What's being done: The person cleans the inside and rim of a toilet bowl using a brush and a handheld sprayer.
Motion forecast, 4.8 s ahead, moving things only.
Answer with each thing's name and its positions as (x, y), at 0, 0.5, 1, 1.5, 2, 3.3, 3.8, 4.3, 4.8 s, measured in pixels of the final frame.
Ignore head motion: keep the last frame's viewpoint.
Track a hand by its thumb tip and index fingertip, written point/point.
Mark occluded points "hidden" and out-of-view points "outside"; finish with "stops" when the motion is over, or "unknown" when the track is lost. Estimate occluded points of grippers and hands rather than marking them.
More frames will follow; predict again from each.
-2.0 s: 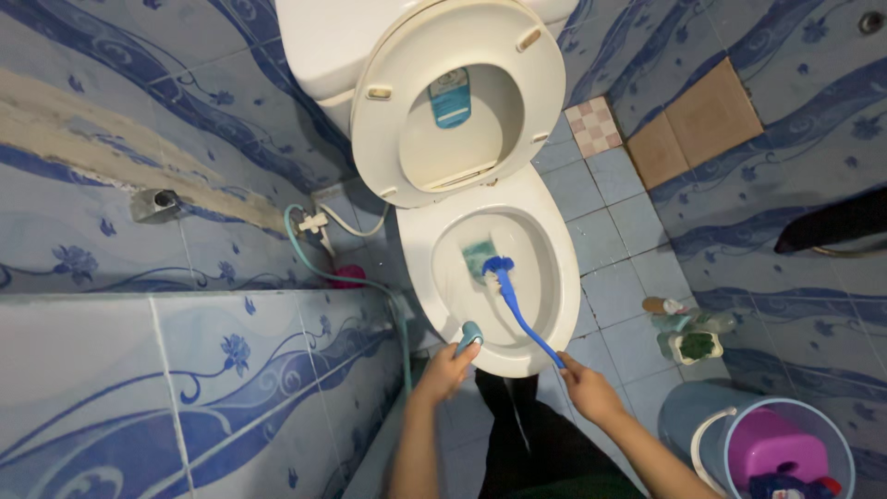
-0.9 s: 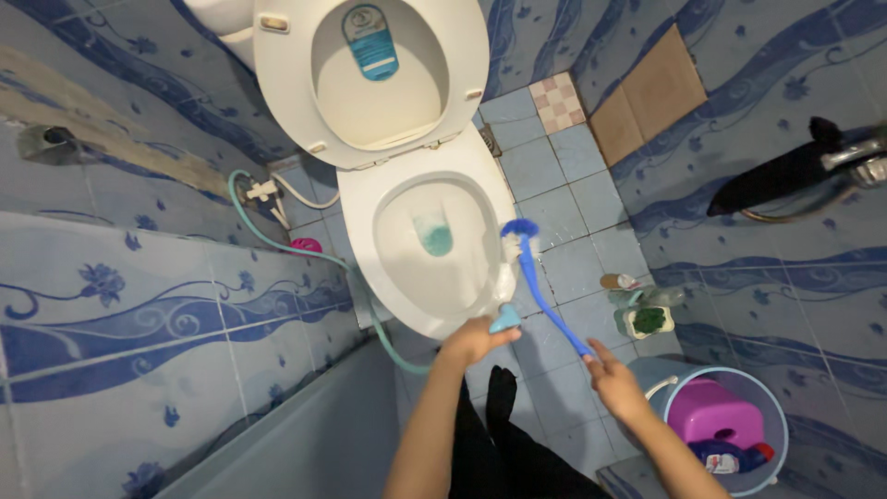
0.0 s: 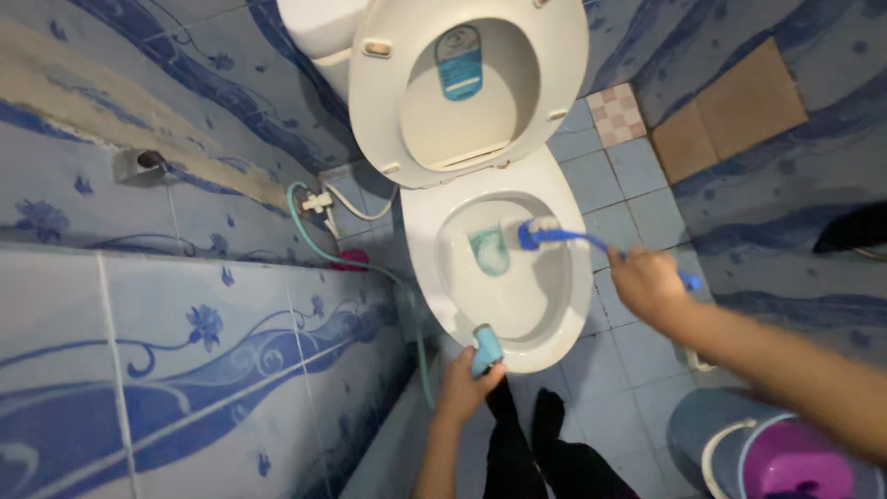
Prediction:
blue toilet brush: (593, 240) (592, 269) (537, 355) (484, 312) (482, 302) (513, 241) (514, 236) (521, 229) (528, 241)
light blue handheld sprayer with hose: (485, 351) (457, 340) (448, 344) (447, 348) (457, 355) (491, 322) (477, 313) (467, 311) (459, 305)
left hand: (504, 368)/(484, 364) (475, 351)/(465, 347) (466, 354)/(458, 346) (467, 356)/(458, 349) (478, 375)/(450, 339) (502, 336)/(489, 324) (485, 325)/(469, 313) (476, 318)/(466, 314) (469, 312)/(462, 311)
right hand: (629, 270)/(617, 249) (650, 326)/(608, 275) (581, 379)/(579, 375) (523, 346)/(517, 337) (512, 333)/(510, 329) (549, 276)/(538, 252) (544, 262)/(532, 241) (551, 252)/(539, 232) (551, 269)/(547, 257)

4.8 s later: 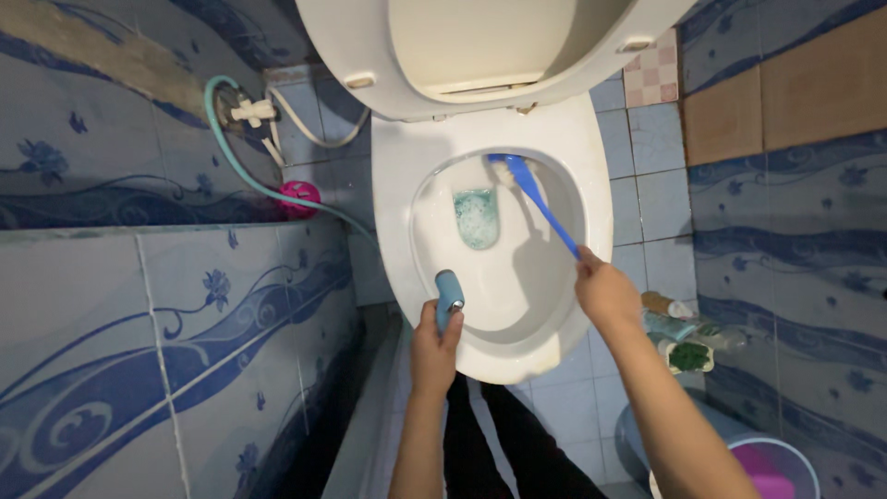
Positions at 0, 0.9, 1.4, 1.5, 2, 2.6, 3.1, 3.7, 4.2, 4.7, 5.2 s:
blue toilet brush: (553, 222) (509, 259) (515, 265) (533, 278) (531, 274) (505, 229) (536, 252) (507, 232) (515, 257) (496, 232) (493, 199)
right hand: (578, 266)/(573, 247) (542, 284)/(541, 284) (563, 293)/(562, 290) (586, 311)/(585, 303) (597, 305)/(603, 294) (529, 255)/(530, 248) (561, 268)/(561, 276) (536, 246)/(535, 239) (566, 280)/(559, 279) (496, 233)/(500, 253) (499, 196)/(501, 213)

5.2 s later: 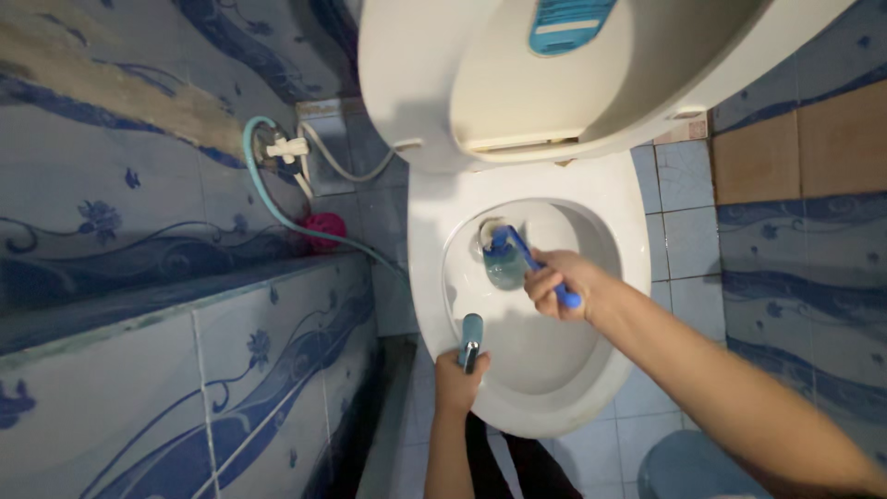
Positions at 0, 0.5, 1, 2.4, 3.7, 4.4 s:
blue toilet brush: (527, 255) (492, 261) (516, 264) (559, 326) (558, 299) (557, 259)
right hand: (532, 251)/(536, 271) (490, 259)/(488, 269) (518, 256)/(521, 274) (582, 343)/(605, 362) (613, 316)/(615, 311) (597, 266)/(602, 265)

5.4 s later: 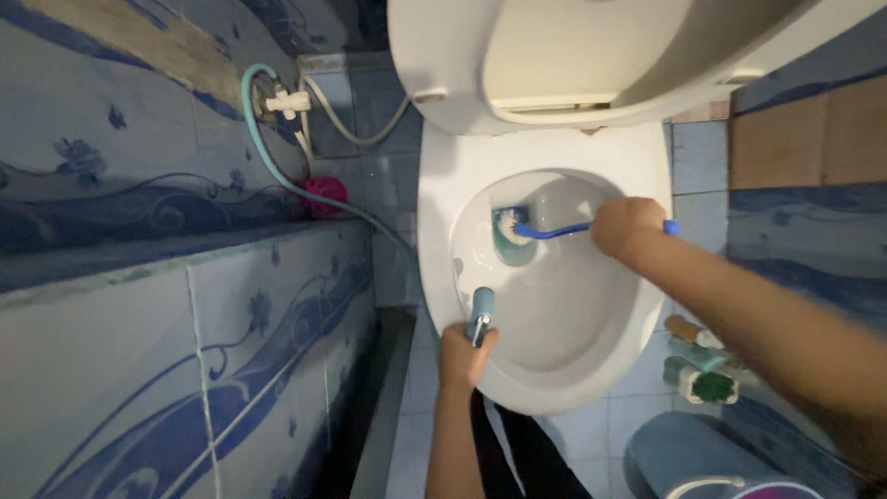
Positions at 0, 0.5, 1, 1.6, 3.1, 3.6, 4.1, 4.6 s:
blue toilet brush: (571, 229) (562, 232) (563, 242) (514, 285) (538, 256) (534, 287) (558, 298) (538, 260)
right hand: (607, 227)/(611, 228) (594, 235)/(599, 235) (591, 258)/(598, 256) (517, 295)/(516, 318) (566, 287)/(562, 282) (536, 294)/(550, 322) (574, 312)/(592, 344) (560, 296)/(561, 288)

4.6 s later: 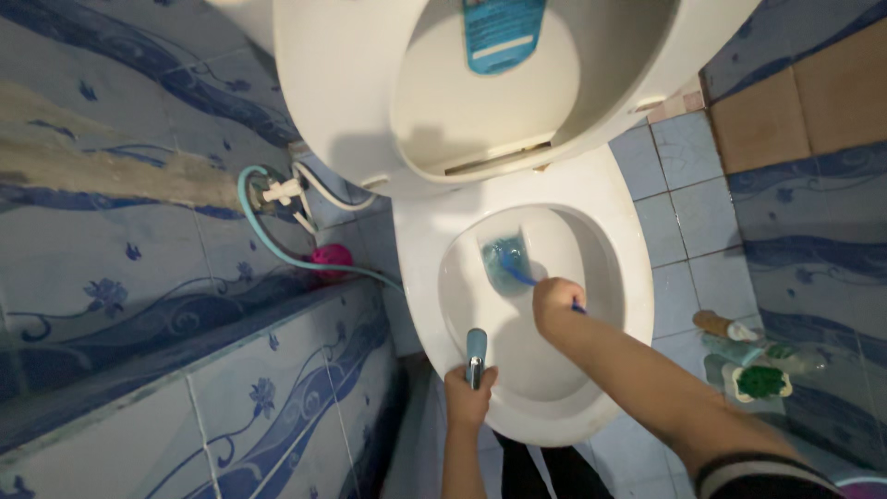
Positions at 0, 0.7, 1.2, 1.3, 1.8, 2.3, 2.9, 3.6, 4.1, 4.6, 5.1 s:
blue toilet brush: (528, 280) (509, 289) (537, 321) (544, 335) (603, 381) (601, 417) (613, 432) (626, 426) (637, 427) (644, 425) (645, 425)
light blue handheld sprayer with hose: (475, 356) (477, 356) (476, 355) (476, 354) (534, 396) (583, 427) (586, 408) (578, 396) (577, 399) (599, 397) (593, 387)
left hand: (495, 368)/(487, 384) (496, 369)/(489, 385) (495, 368)/(487, 385) (495, 369)/(489, 383) (554, 421)/(520, 405) (598, 457)/(577, 432) (598, 434)/(578, 424) (583, 413)/(571, 422) (586, 422)/(572, 421) (612, 423)/(593, 409) (611, 413)/(584, 398)
right hand: (557, 310)/(557, 302) (530, 318)/(521, 315) (544, 324)/(554, 350) (553, 340)/(565, 370) (627, 437)/(630, 447) (624, 478)/(632, 480) (634, 493)/(645, 497) outside (656, 491)/outside (678, 484)/outside (683, 478)/outside

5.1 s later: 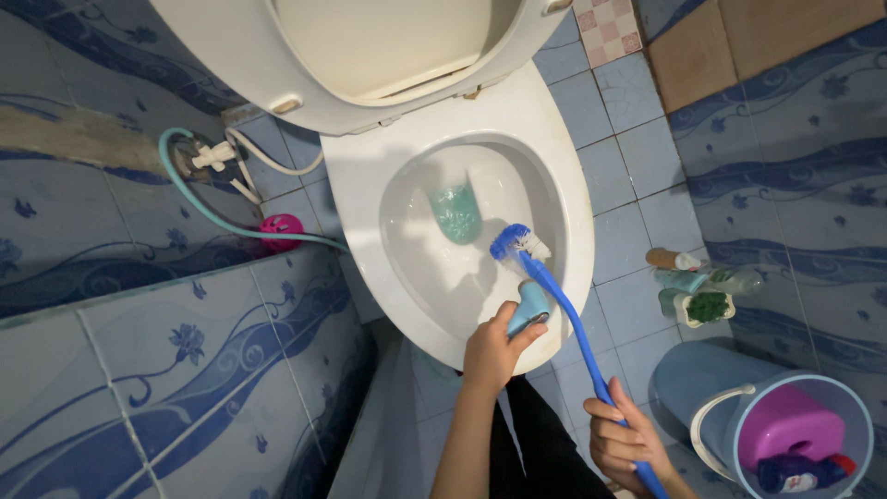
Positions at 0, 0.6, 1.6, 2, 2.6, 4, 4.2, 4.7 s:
blue toilet brush: (582, 338) (588, 340) (583, 339) (581, 334) (576, 330) (547, 328) (546, 329) (553, 340)
light blue handheld sprayer with hose: (529, 306) (530, 310) (526, 305) (534, 309) (501, 303) (508, 293) (504, 290) (518, 303)
left hand: (546, 326)/(523, 319) (549, 330)/(515, 315) (546, 324)/(510, 312) (548, 328)/(521, 315) (505, 321)/(499, 326) (517, 311)/(498, 315) (520, 309)/(493, 304) (531, 320)/(511, 320)
right hand: (617, 381)/(623, 419) (621, 373)/(626, 409) (617, 373)/(625, 410) (617, 371)/(626, 409) (594, 377)/(589, 412) (584, 388)/(610, 396) (582, 389)/(609, 396) (582, 396)/(608, 395)

